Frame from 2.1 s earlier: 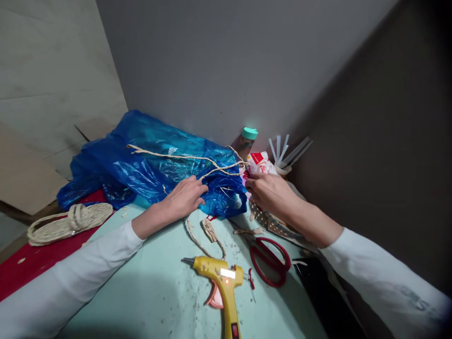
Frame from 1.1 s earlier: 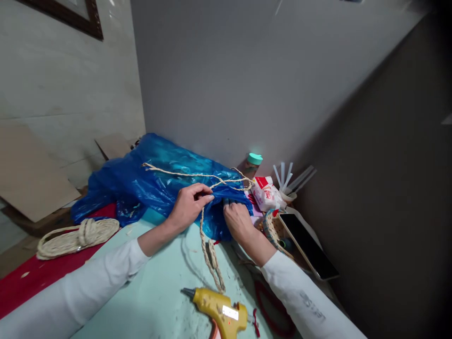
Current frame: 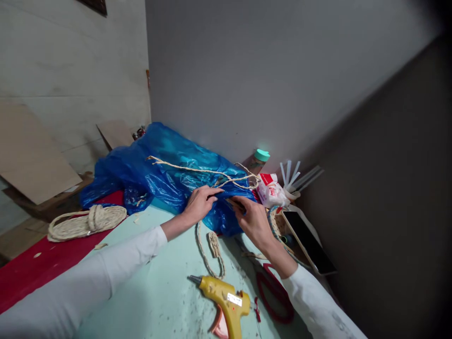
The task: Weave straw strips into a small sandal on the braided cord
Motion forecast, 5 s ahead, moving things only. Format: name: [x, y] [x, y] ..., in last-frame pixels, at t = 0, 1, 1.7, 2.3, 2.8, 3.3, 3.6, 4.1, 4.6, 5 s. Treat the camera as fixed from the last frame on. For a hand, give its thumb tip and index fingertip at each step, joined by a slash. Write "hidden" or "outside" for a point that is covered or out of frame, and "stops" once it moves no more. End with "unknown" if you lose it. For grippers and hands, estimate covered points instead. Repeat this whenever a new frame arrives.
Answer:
bundle of dried straw strips: [237, 205] [252, 228] [246, 262] [244, 285] [260, 310] [266, 323] [269, 324] [249, 333] outside outside
braided straw cord: [218, 187] [220, 196] stops
left hand: [216, 198]/[225, 191] [216, 209]/[226, 206] [249, 256]/[242, 269] [257, 276]/[253, 276] [270, 295]/[258, 310] [275, 323]/outside [281, 323]/outside [255, 327]/outside [269, 321]/[262, 337] [263, 323]/outside
right hand: [235, 206]/[228, 200] [291, 221]/[286, 224] [253, 255]/[250, 262] [263, 257]/[258, 266] [288, 272]/[268, 272] [292, 274]/[296, 308] [300, 269]/[299, 284] [280, 284]/[273, 282] [268, 304]/[263, 300] [276, 306]/[277, 287]

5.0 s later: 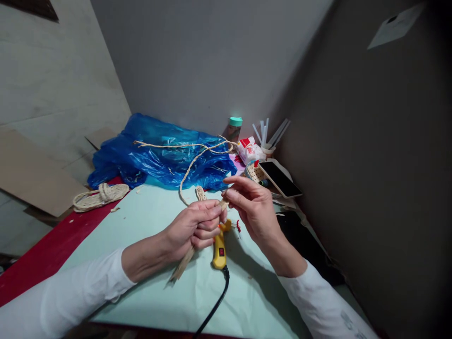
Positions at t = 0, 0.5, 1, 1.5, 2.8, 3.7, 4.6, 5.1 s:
bundle of dried straw strips: [199, 235] [195, 240] [198, 217] [200, 202] [196, 213] [195, 212] [203, 225] [268, 291]
red-handled scissors: [245, 218] [245, 218] [245, 218] [245, 218] [246, 209] [247, 213] [252, 222] outside
left hand: [224, 208]/[223, 219] [220, 214]/[217, 227] [218, 204]/[210, 218] [217, 191]/[213, 204] [219, 192]/[216, 201] [216, 183]/[219, 189] [231, 199]/[230, 205] [286, 296]/[292, 315]
right hand: [226, 193]/[225, 183] [222, 199]/[221, 198] [232, 190]/[227, 193] [228, 187]/[220, 184] [252, 210]/[251, 209] [238, 219]/[238, 200] [245, 223]/[245, 224] [305, 333]/outside

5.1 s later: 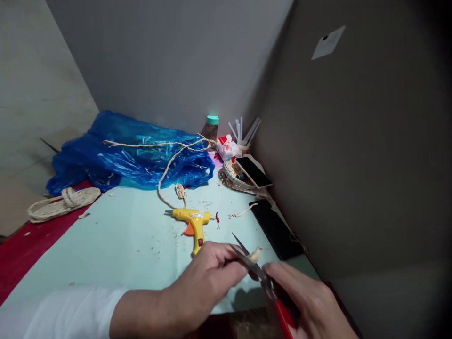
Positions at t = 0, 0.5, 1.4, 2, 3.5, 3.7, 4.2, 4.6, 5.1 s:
bundle of dried straw strips: [237, 266] outside [171, 198] [168, 197] [181, 182] [184, 183] [196, 190] stops
red-handled scissors: [274, 294] [307, 320] [221, 194] [232, 192] stops
left hand: [250, 266]/[256, 281] outside [172, 178]/[177, 176] [174, 174]/[180, 173] [185, 164]/[191, 165] [188, 162]/[193, 162] [199, 175]/[198, 172] [200, 178]/[201, 174] [201, 183]/[202, 177]
right hand: [268, 295]/[268, 303] [288, 294]/[283, 272] [235, 201]/[225, 193] [228, 246]/[226, 225] [222, 206]/[219, 207] [184, 180]/[187, 178] [195, 181]/[195, 187] [196, 180]/[197, 186] [202, 178]/[201, 186]

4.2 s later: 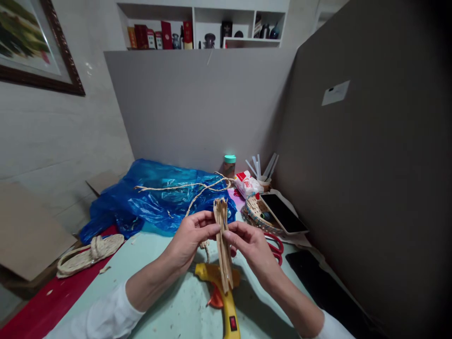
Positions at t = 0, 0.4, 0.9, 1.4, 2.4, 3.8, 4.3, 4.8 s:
left hand: [226, 226]/[225, 221] [228, 228]/[227, 222] [229, 234]/[229, 226] [224, 231]/[221, 218] [229, 230]/[225, 230] [228, 232]/[230, 233] [224, 226]/[221, 231] [229, 233]/[224, 235]
right hand: [222, 231]/[221, 238] [223, 230]/[223, 237] [230, 228]/[228, 238] [228, 230]/[225, 235] [224, 236]/[225, 239] [217, 245]/[213, 244] [220, 241]/[220, 247] [222, 236]/[225, 243]

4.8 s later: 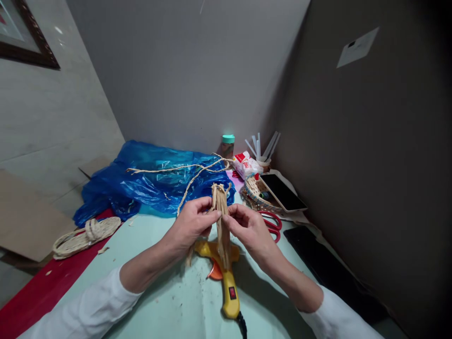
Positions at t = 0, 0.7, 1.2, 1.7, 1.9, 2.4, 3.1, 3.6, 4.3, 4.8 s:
left hand: [228, 212]/[223, 214] [225, 217]/[225, 216] [228, 218]/[225, 216] [230, 220]/[228, 218] [227, 215]/[227, 215] [229, 216]/[227, 211] [231, 220]/[228, 216] [227, 220]/[231, 216] [221, 225]/[223, 220] [232, 209]/[228, 215]

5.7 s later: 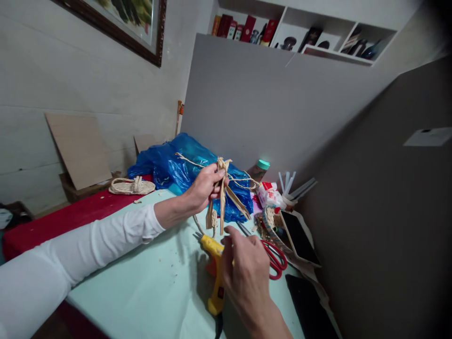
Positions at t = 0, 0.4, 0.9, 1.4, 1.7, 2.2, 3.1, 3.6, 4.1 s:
bundle of dried straw strips: [223, 191] [228, 230] [231, 234] [237, 234] [239, 228] [244, 235] [233, 221] [233, 221] [229, 221]
left hand: [229, 175]/[226, 179] [248, 212]/[244, 216] [244, 216]/[242, 217] [242, 221]/[238, 225] [240, 222]/[240, 230] [238, 226]/[247, 228] [240, 218]/[227, 231] [239, 215]/[238, 226] [246, 216]/[243, 224]
right hand: [234, 240]/[228, 230] [238, 225]/[237, 212] [238, 223]/[233, 213] [243, 223]/[243, 233] [248, 223]/[246, 232] [250, 220]/[248, 228] [237, 232]/[229, 235] [232, 236]/[228, 236] [236, 225]/[233, 226]

